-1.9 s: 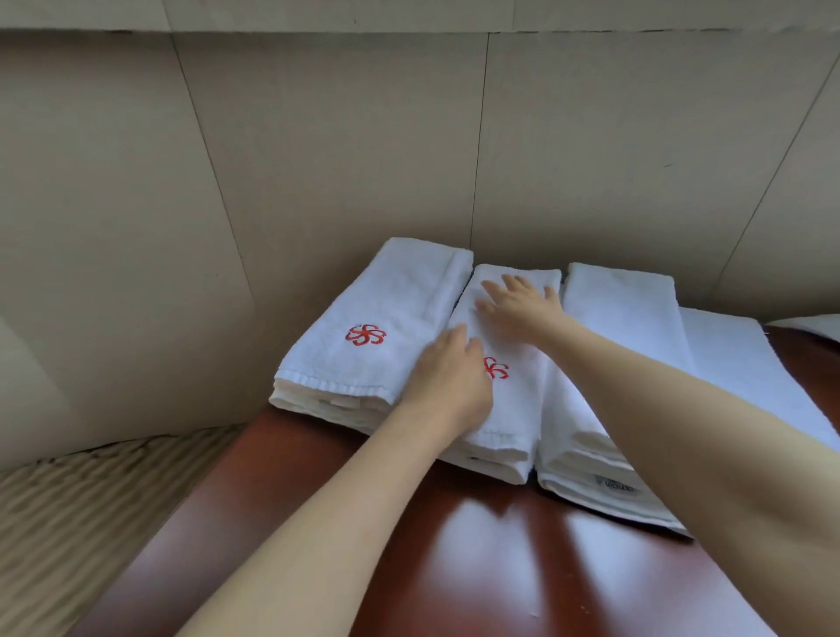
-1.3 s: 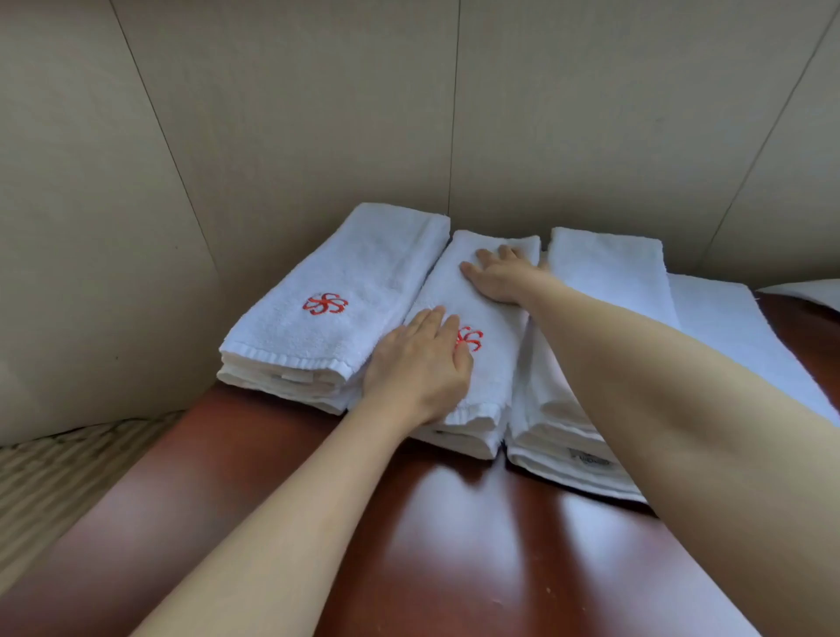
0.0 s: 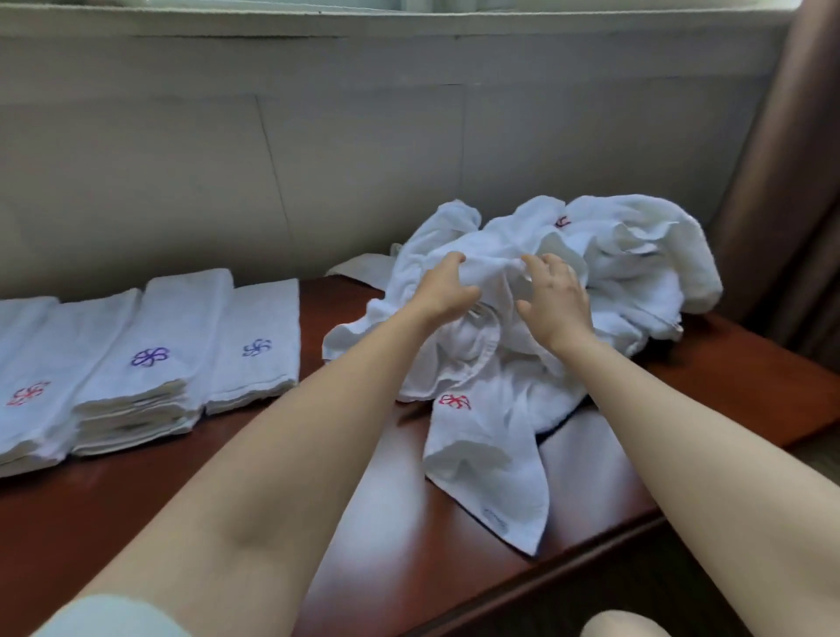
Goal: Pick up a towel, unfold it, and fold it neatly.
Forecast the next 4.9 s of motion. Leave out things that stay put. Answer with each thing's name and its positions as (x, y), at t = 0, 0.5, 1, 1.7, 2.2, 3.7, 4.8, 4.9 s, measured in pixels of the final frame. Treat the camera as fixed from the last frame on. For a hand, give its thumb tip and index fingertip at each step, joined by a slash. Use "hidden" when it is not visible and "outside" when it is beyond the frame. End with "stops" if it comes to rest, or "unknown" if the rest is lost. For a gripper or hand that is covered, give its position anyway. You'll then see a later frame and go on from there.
white towel with red flower emblem: (475, 282) (503, 259) (379, 354) outside (65, 548) (72, 595) outside outside
left hand: (472, 286)/(462, 252) (496, 274)/(490, 278) (389, 249)/(393, 297) outside outside outside/(72, 567) outside outside
right hand: (523, 301)/(527, 258) (547, 287)/(529, 256) (447, 307)/(437, 295) outside (84, 545)/(101, 493) (92, 569)/(103, 527) (118, 610)/(167, 594) (99, 607)/(156, 587)

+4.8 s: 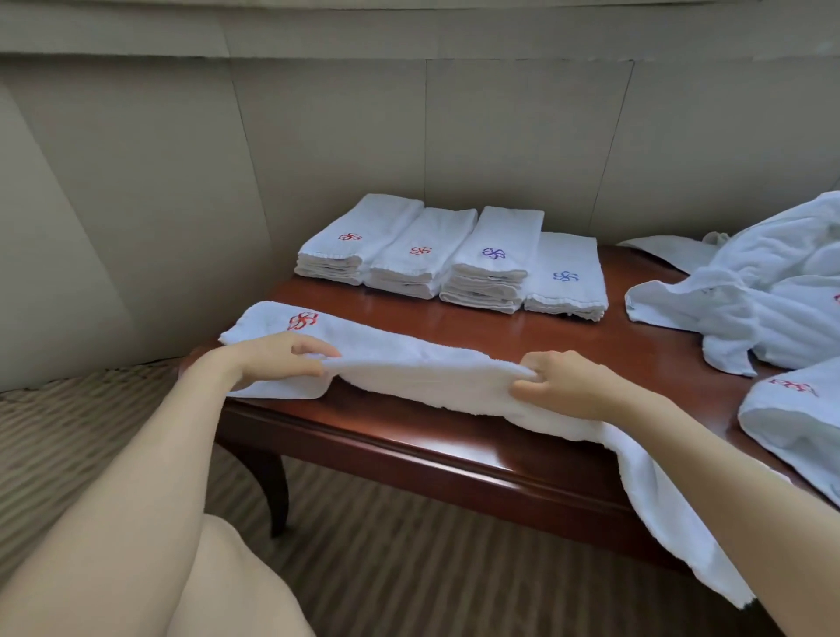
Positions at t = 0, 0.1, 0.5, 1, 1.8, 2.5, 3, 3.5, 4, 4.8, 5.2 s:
white towel with red flower emblem: (453, 384) (447, 381) (443, 382) (455, 389) (445, 400) (506, 403) (496, 389) (472, 389) (456, 392) (432, 404) (425, 383)
left hand: (327, 373)/(343, 360) (310, 371)/(339, 360) (284, 357)/(288, 346) (306, 273)/(300, 262) (351, 333)/(320, 313) (559, 324)/(552, 326) (608, 365)/(609, 346) (631, 448)/(608, 427) (610, 478)/(603, 479) (357, 324)/(350, 309) (288, 341)/(267, 324)
right hand: (513, 383)/(536, 393) (505, 373)/(528, 385) (524, 394)/(512, 389) (548, 326)/(536, 327) (552, 355)/(560, 348) (644, 330)/(637, 313) (719, 362)/(699, 336) (632, 378)/(627, 358) (617, 380)/(624, 386) (465, 337)/(448, 309) (327, 376)/(340, 346)

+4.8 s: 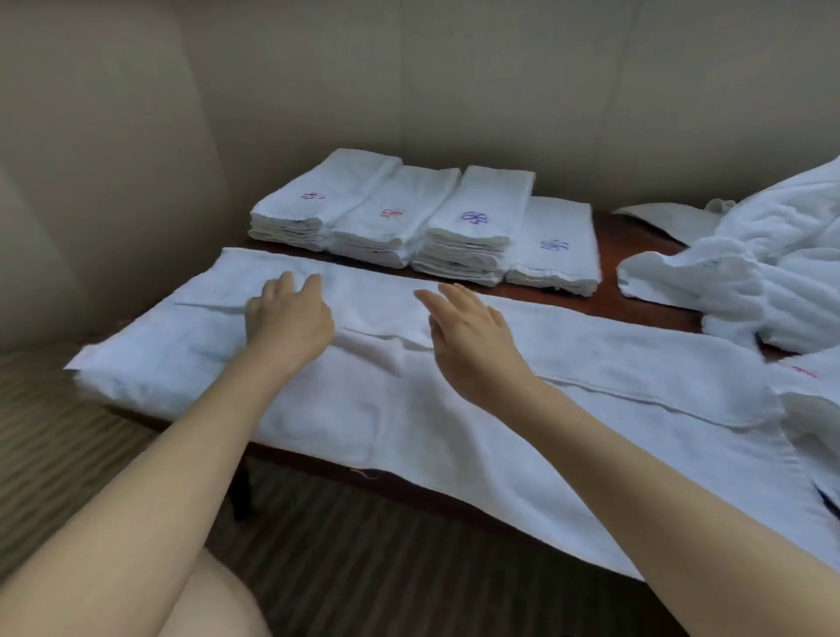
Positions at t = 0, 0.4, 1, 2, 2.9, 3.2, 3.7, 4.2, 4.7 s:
white towel with red flower emblem: (400, 387) (425, 368) (446, 378) (456, 381) (412, 379) (411, 379) stops
left hand: (310, 296)/(305, 279) (231, 315)/(210, 294) (188, 276)/(174, 290) (194, 279)/(194, 266) (569, 377)/(552, 381) (568, 347)/(558, 359) (566, 370)/(580, 370) (586, 341)/(589, 345) (470, 330)/(461, 301)
right hand: (434, 314)/(415, 280) (271, 357)/(292, 322) (253, 300)/(258, 301) (273, 313)/(273, 285) (634, 401)/(668, 362) (688, 395)/(717, 361) (736, 418)/(701, 394) (798, 373)/(756, 365) (534, 343)/(534, 310)

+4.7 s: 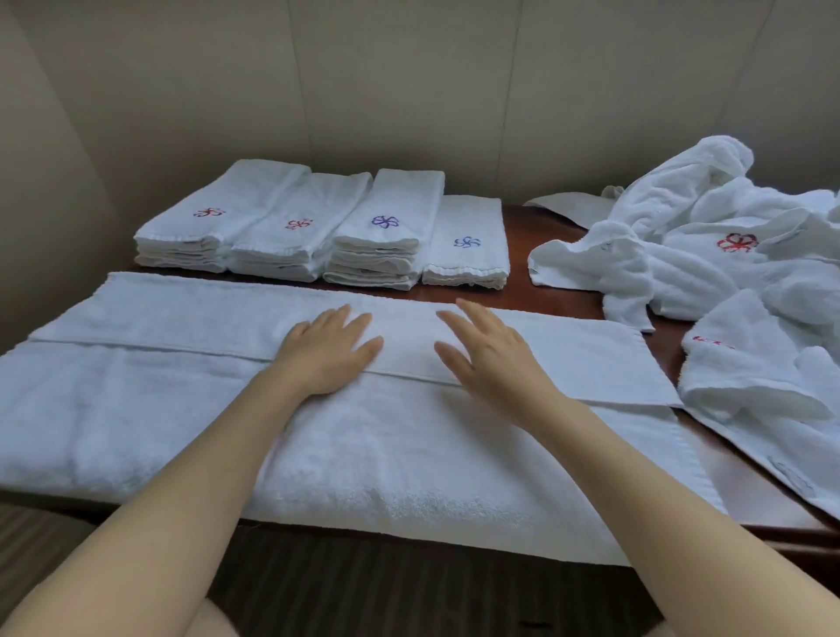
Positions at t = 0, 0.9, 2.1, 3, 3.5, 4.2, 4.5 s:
white towel with red flower emblem: (341, 407) (341, 407) (351, 353) (349, 351) (372, 351) (360, 344) (349, 335)
left hand: (382, 338)/(372, 308) (151, 296)/(138, 280) outside (84, 254)/(94, 276) (305, 296)/(319, 274) (386, 305)/(388, 311) (399, 281)/(395, 290)
right hand: (441, 344)/(440, 309) (167, 324)/(186, 301) (114, 319)/(119, 328) (219, 277)/(231, 285) (352, 316)/(355, 309) (550, 331)/(552, 335) (604, 306)/(595, 303)

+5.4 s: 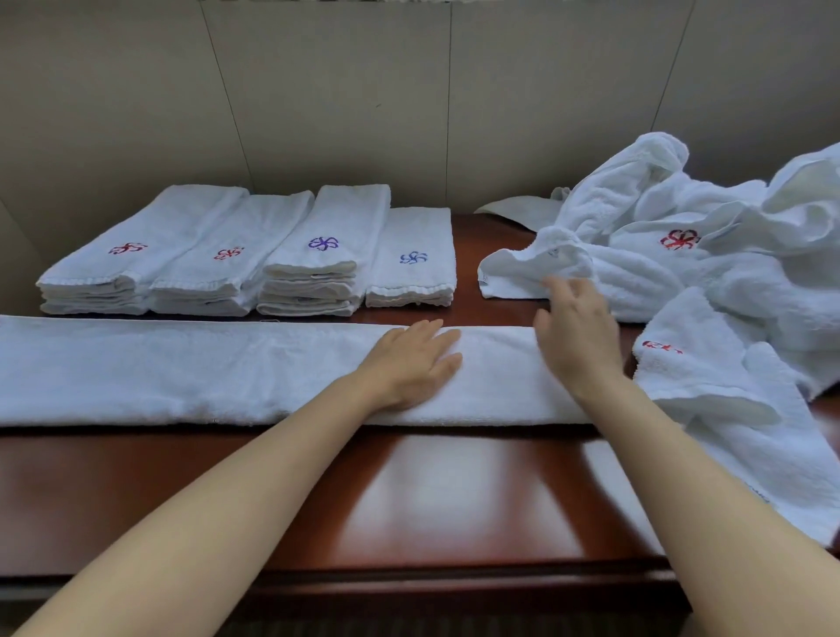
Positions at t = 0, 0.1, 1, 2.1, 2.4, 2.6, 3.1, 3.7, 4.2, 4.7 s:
white towel with red flower emblem: (276, 374) (276, 374) (276, 374) (270, 371) (222, 385) (302, 367) (433, 365) stops
left hand: (454, 356)/(456, 328) (447, 349)/(449, 319) (162, 368)/(155, 340) outside (55, 264)/outside (223, 265)/(180, 187) (327, 341)/(330, 326) (296, 352)/(293, 322) (304, 358)/(296, 325) (319, 373)/(310, 330)
right hand: (553, 313)/(549, 284) (477, 337)/(472, 311) (264, 365)/(266, 349) (92, 322)/(93, 318) (66, 227)/(64, 273) (207, 253)/(158, 268) (501, 333)/(534, 314) (512, 346)/(528, 352) (531, 303)/(536, 312) (539, 341)/(551, 342)

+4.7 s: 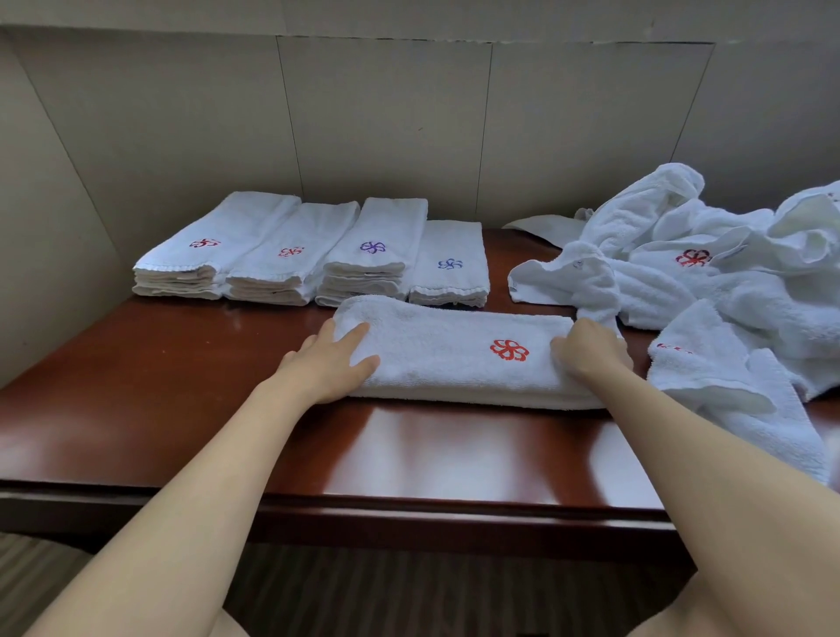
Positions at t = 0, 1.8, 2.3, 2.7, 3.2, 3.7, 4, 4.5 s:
white towel with red flower emblem: (466, 355) (475, 347) (472, 359) (471, 354) (471, 358) (472, 359) (415, 313) (270, 218)
left hand: (377, 354)/(367, 319) (348, 375)/(366, 317) (316, 357)/(330, 344) (314, 362)/(331, 345) (339, 358)/(356, 320) (349, 348)/(355, 333) (347, 222)/(311, 155) outside
right hand: (565, 339)/(575, 342) (580, 279)/(580, 278) (583, 341)/(581, 340) (598, 332)/(598, 328) (588, 348)/(578, 329) (423, 385)/(416, 374) (437, 287)/(453, 259) (299, 90)/(311, 85)

